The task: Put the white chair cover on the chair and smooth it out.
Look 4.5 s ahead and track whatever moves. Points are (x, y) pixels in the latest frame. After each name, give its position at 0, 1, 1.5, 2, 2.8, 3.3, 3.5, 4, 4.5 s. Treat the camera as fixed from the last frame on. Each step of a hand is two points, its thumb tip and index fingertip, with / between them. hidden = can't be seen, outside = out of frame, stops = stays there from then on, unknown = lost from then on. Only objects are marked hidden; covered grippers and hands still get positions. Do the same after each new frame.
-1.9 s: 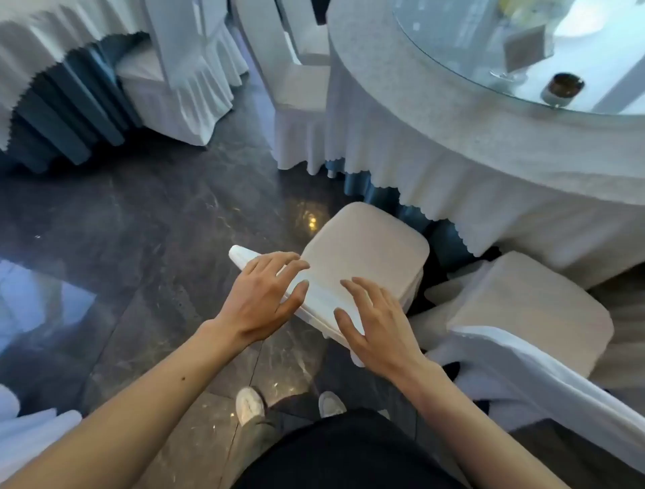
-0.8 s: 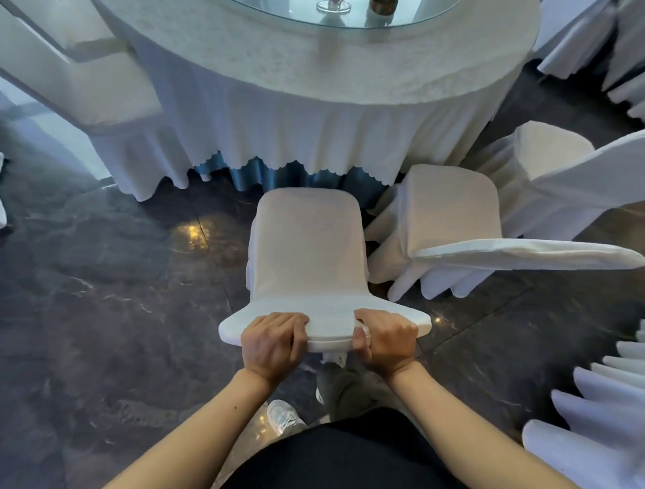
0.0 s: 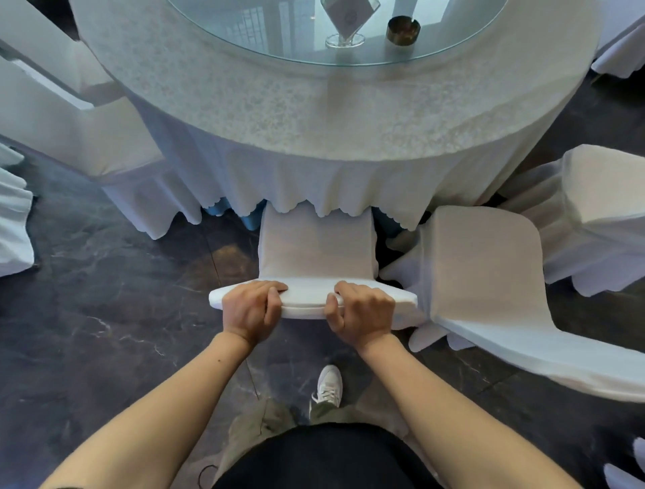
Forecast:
white covered banquet chair: (314, 272) (304, 239) (299, 244) stops
white covered banquet chair: (499, 308) (499, 308) (499, 308) (499, 308) (499, 308) (510, 297) (507, 298) (481, 271) (461, 229)
left hand: (272, 282)/(282, 288) (254, 220)/(260, 226) (356, 257)/(361, 238) outside outside outside outside (620, 298)/(595, 313) (553, 219)/(539, 236)
right hand: (333, 287)/(343, 297) (301, 218)/(310, 234) (416, 264)/(422, 244) outside outside outside outside outside/(644, 311) (606, 221)/(594, 235)

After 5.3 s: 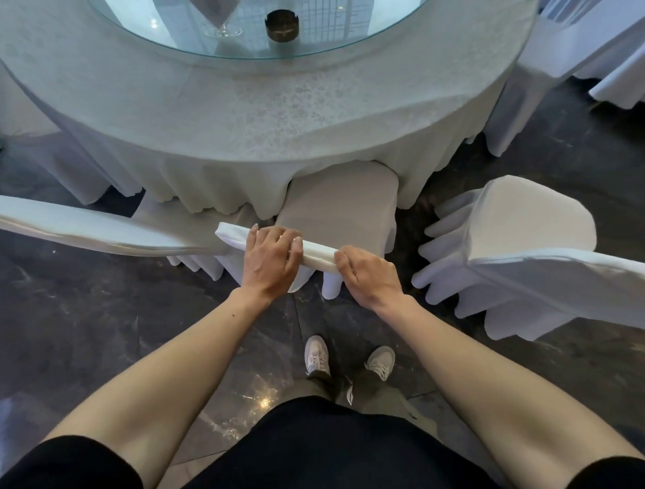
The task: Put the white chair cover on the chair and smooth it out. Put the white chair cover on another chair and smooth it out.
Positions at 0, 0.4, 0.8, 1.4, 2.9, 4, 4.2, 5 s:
white covered banquet chair: (322, 232) (337, 239) (337, 239) (337, 239) (337, 239) (337, 239) (337, 239) hidden
white covered banquet chair: (529, 257) (529, 257) (529, 257) (529, 257) (499, 223) (458, 181) (458, 181) (455, 187)
left hand: (294, 237)/(296, 243) (392, 247)/(389, 241) outside outside outside/(644, 216) (627, 122)/(603, 141) outside/(629, 133) outside
right hand: (340, 251)/(343, 258) (435, 247)/(431, 232) outside outside outside outside/(643, 146) outside outside

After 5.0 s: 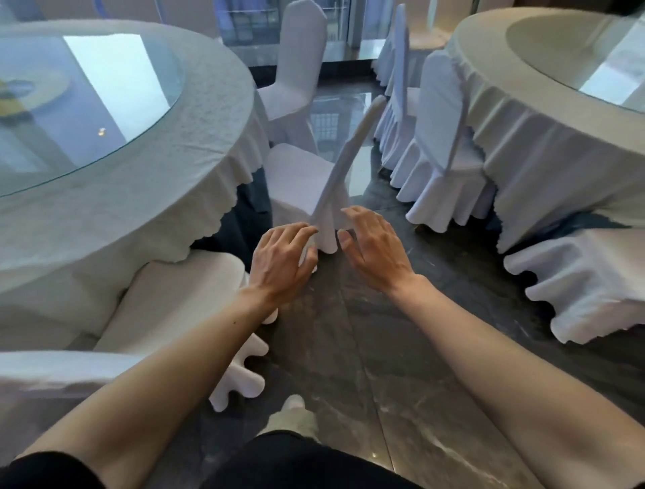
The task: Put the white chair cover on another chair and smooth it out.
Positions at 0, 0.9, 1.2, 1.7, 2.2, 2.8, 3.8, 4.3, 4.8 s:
white covered banquet chair: (312, 187) (312, 187) (312, 187) (312, 187) (315, 196) (291, 200) (266, 203) (269, 210) (269, 210)
left hand: (312, 241)/(312, 231) (385, 122)/(380, 118) (396, 102)/(386, 103) (386, 93)/(372, 98) (364, 104)/(366, 116) (330, 96)/(331, 108) (307, 88)/(304, 102) (324, 52)/(314, 61) (335, 12)/(328, 20)
right hand: (343, 232)/(346, 213) (406, 114)/(403, 108) (411, 93)/(404, 89) (390, 90)/(381, 88) (371, 101)/(370, 108) (337, 91)/(338, 95) (313, 89)/(314, 95) (325, 50)/(317, 54) (339, 4)/(332, 6)

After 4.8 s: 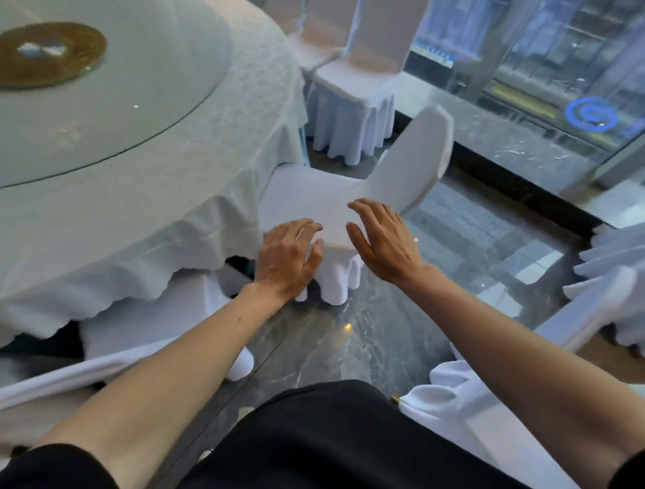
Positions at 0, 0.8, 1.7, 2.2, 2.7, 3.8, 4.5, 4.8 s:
white covered banquet chair: (348, 202) (348, 202) (348, 202) (346, 207) (329, 211) (298, 207) (292, 203) (280, 248)
left hand: (315, 238)/(314, 230) (440, 132)/(430, 132) (440, 113)/(424, 122) (441, 117)/(432, 134) (405, 126)/(404, 142) (355, 120)/(354, 136) (364, 124)/(352, 131) (366, 136)/(350, 143)
right hand: (352, 223)/(354, 207) (462, 123)/(460, 117) (442, 112)/(432, 113) (436, 111)/(431, 125) (401, 116)/(406, 122) (351, 107)/(353, 121) (366, 111)/(359, 120) (361, 126)/(349, 131)

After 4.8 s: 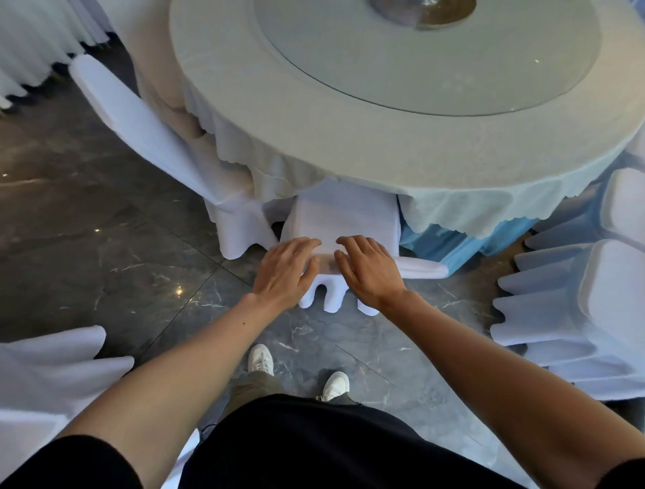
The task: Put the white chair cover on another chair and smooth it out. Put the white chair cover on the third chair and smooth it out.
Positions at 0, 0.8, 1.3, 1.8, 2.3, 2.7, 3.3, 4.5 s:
left hand: (313, 257)/(315, 245) outside outside outside outside outside outside outside
right hand: (342, 253)/(342, 244) outside/(9, 159) outside outside outside outside outside outside

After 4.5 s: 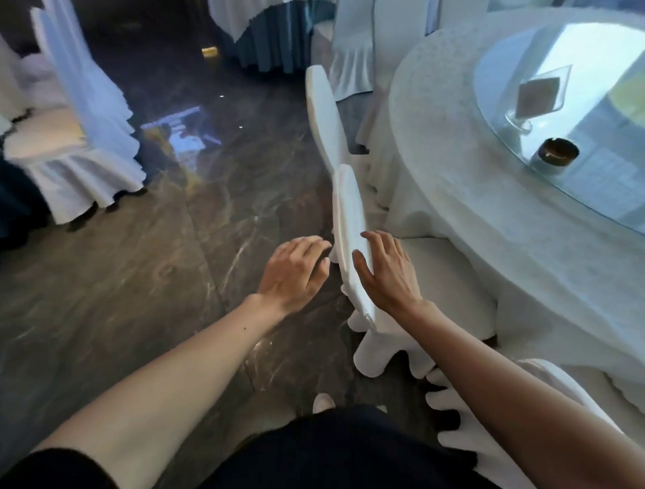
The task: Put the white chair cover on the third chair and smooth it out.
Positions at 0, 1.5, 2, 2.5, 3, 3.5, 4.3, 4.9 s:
white covered banquet chair: (388, 282) (367, 285) (350, 318) (359, 318) (394, 279) (417, 265) (417, 269) (397, 279)
left hand: (323, 254)/(325, 242) (315, 262)/(325, 252) (298, 328)/(313, 319) (310, 315)/(316, 311) (375, 255)/(374, 257) (410, 237)/(407, 242) (402, 237)/(401, 236) (357, 230)/(375, 223)
right hand: (357, 251)/(365, 236) (319, 280)/(333, 289) (310, 343)/(327, 347) (342, 337)/(339, 351) (403, 275)/(399, 294) (439, 259)/(436, 278) (428, 261)/(426, 276) (381, 251)/(402, 247)

